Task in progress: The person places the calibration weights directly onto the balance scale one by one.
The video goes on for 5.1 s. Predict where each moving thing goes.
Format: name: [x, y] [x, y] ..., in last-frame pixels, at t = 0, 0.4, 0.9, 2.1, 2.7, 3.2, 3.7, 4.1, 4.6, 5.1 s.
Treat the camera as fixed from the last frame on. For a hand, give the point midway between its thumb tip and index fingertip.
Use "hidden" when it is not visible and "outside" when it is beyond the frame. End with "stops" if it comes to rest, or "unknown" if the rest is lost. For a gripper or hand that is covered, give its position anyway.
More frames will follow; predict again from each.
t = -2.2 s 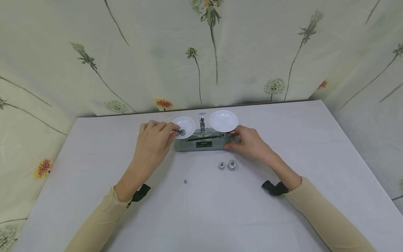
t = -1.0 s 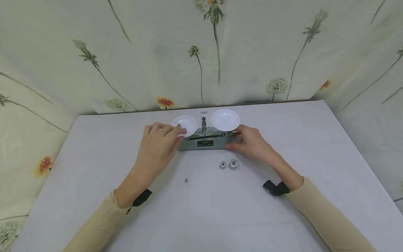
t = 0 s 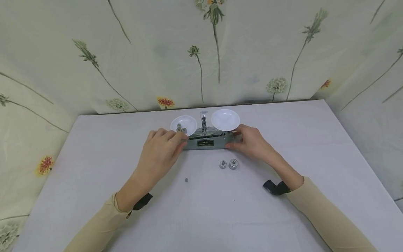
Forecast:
left hand: [194, 142] [196, 144] [199, 148] [200, 163] [198, 172] [198, 176] [195, 179] [196, 176] [196, 170] [195, 166]

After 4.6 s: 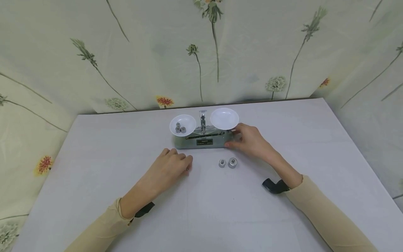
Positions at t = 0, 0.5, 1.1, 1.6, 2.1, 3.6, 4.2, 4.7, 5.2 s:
tiny silver calibration weight: hidden hidden [187, 160] [187, 153] [187, 147] [186, 130] [191, 127] [193, 127] [190, 123]
left hand: [196, 169] [194, 165] [196, 159] [196, 152] [196, 148] [194, 130] [200, 127] [202, 128] [199, 123]

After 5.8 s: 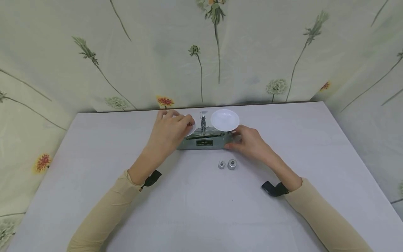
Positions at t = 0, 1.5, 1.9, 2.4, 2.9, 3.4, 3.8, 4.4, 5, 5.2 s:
left hand: [199, 126] [197, 125] [195, 121] [194, 120] [187, 126] [185, 130] [183, 135] [186, 140] [189, 138] [189, 137]

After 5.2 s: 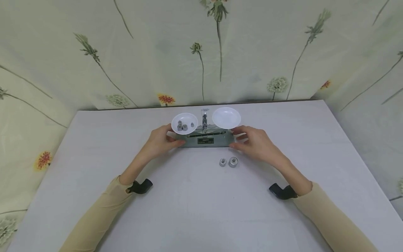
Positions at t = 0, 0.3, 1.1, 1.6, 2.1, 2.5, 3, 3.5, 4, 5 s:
large silver calibration weight: [233, 162] [233, 162] [233, 162] [233, 162] [233, 162] [233, 161] [233, 162] [233, 160] [234, 155] [235, 148]
right hand: [239, 138] [239, 141] [235, 153] [234, 159] [237, 164] [236, 164] [237, 164] [237, 163] [238, 158] [239, 152]

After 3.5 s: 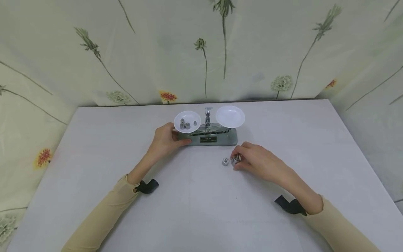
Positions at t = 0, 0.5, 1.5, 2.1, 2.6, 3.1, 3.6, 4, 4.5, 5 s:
large silver calibration weight: [236, 160] [237, 155] [239, 148] [239, 143] [237, 136] [235, 125] [235, 119] [233, 117] stops
right hand: [240, 162] [242, 158] [243, 152] [243, 148] [241, 141] [239, 132] [238, 125] [236, 122] stops

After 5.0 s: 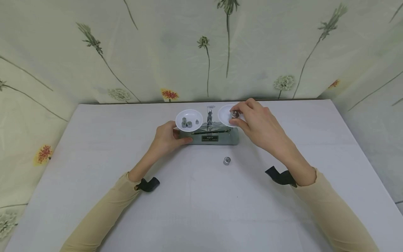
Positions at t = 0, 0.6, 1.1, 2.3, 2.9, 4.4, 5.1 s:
right hand: [238, 118] [238, 118] [238, 117] [239, 121] [237, 128] [231, 158] [232, 163]

